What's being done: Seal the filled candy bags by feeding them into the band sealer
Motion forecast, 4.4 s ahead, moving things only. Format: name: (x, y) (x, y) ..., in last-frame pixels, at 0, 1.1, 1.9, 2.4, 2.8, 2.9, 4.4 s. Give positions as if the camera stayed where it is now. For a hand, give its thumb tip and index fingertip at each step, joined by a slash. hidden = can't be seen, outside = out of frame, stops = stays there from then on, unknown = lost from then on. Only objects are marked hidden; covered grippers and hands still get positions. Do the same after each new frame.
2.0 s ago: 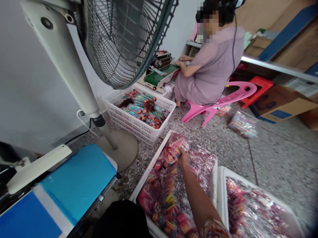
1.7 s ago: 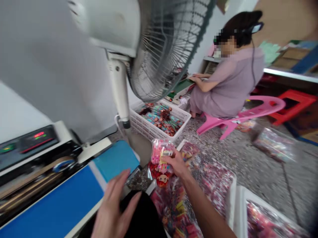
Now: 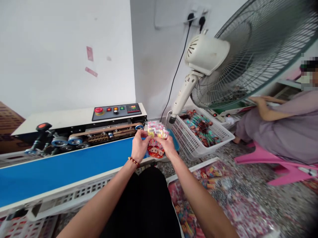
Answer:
bunch of pink cartoon candy bags: (156, 139) (159, 142) (160, 143) (162, 143) (169, 139) (169, 139) (165, 139)
pink cartoon candy bag: hidden hidden hidden (159, 145) (157, 143) (155, 141) (44, 169)
left hand: (150, 137)/(147, 137) (156, 137)/(152, 139) (157, 140)/(153, 142) (158, 141)/(154, 143) (152, 137)/(150, 140) (150, 136)/(149, 139) (138, 135)/(138, 138)
right hand: (154, 138)/(155, 135) (161, 136)/(162, 134) (160, 137)/(161, 133) (162, 135)/(163, 132) (165, 132)/(167, 129) (167, 132)/(168, 130) (164, 134)/(165, 131)

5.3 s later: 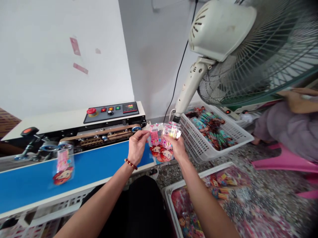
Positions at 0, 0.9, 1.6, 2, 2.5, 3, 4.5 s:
bunch of pink cartoon candy bags: (168, 142) (160, 142) (168, 142) (162, 144) (161, 144) (165, 144) (165, 145)
pink cartoon candy bag: (155, 141) (111, 150) (111, 150) (111, 150) hidden hidden hidden
pink cartoon candy bag: hidden hidden (151, 142) (127, 148) (82, 162) (82, 162) hidden
pink cartoon candy bag: hidden hidden hidden hidden hidden (145, 145) (34, 171)
left hand: (150, 134)/(150, 134) (133, 140)/(133, 142) (144, 138)/(144, 140) (120, 142)/(119, 144) (151, 136)/(150, 139) (139, 139)/(138, 141) (149, 135)/(149, 136)
right hand: (164, 135)/(165, 133) (157, 136)/(157, 134) (165, 136)/(166, 135) (159, 137)/(159, 135) (159, 136)/(159, 136) (162, 136)/(163, 135) (162, 137)/(164, 132)

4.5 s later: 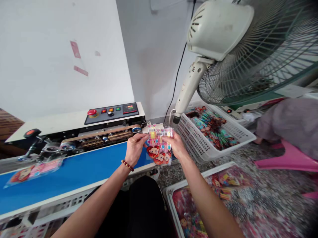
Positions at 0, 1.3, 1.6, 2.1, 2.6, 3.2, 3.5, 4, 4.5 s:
bunch of pink cartoon candy bags: (164, 145) (170, 144) (172, 143) (160, 146) (164, 145) (172, 139) (169, 139) (159, 138) (159, 146)
pink cartoon candy bag: (153, 141) (154, 145) (151, 145) (124, 151) (79, 165) (79, 165) hidden hidden hidden
pink cartoon candy bag: hidden hidden hidden hidden (152, 144) (148, 135) (149, 135) hidden hidden
left hand: (148, 136)/(149, 137) (153, 135)/(151, 139) (151, 136)/(147, 141) (121, 142)/(117, 141) (151, 137)/(149, 142) (144, 133)/(146, 135) (145, 132)/(146, 134) (151, 131)/(150, 134) (155, 138)/(151, 142)
right hand: (161, 137)/(163, 133) (171, 134)/(174, 132) (175, 134)/(178, 131) (159, 136)/(162, 132) (158, 137)/(161, 133) (166, 129)/(169, 126) (164, 130)/(165, 126) (155, 132)/(156, 130) (157, 136)/(158, 135)

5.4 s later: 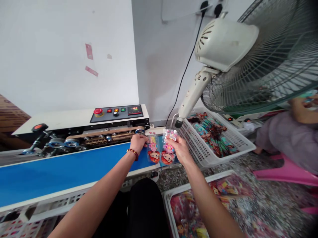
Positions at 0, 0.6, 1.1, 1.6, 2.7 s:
bunch of pink cartoon candy bags: (169, 147) (161, 149) (161, 149) (163, 149) (165, 150)
pink cartoon candy bag: (154, 147) (118, 153) (118, 153) (118, 153) hidden
left hand: (148, 139)/(148, 141) (147, 142)/(146, 142) (155, 140)/(152, 143) (138, 141)/(134, 143) (134, 141)/(132, 143)
right hand: (166, 140)/(167, 138) (157, 140)/(158, 140) (160, 140)/(161, 141) (163, 141)/(162, 135) (165, 142)/(168, 136)

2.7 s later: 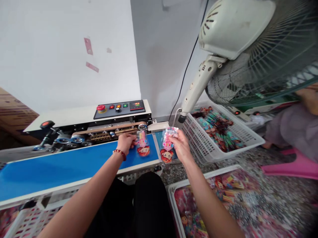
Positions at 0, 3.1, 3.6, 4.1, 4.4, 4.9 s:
bunch of pink cartoon candy bags: hidden hidden (238, 181) (220, 175) (174, 163) (152, 153)

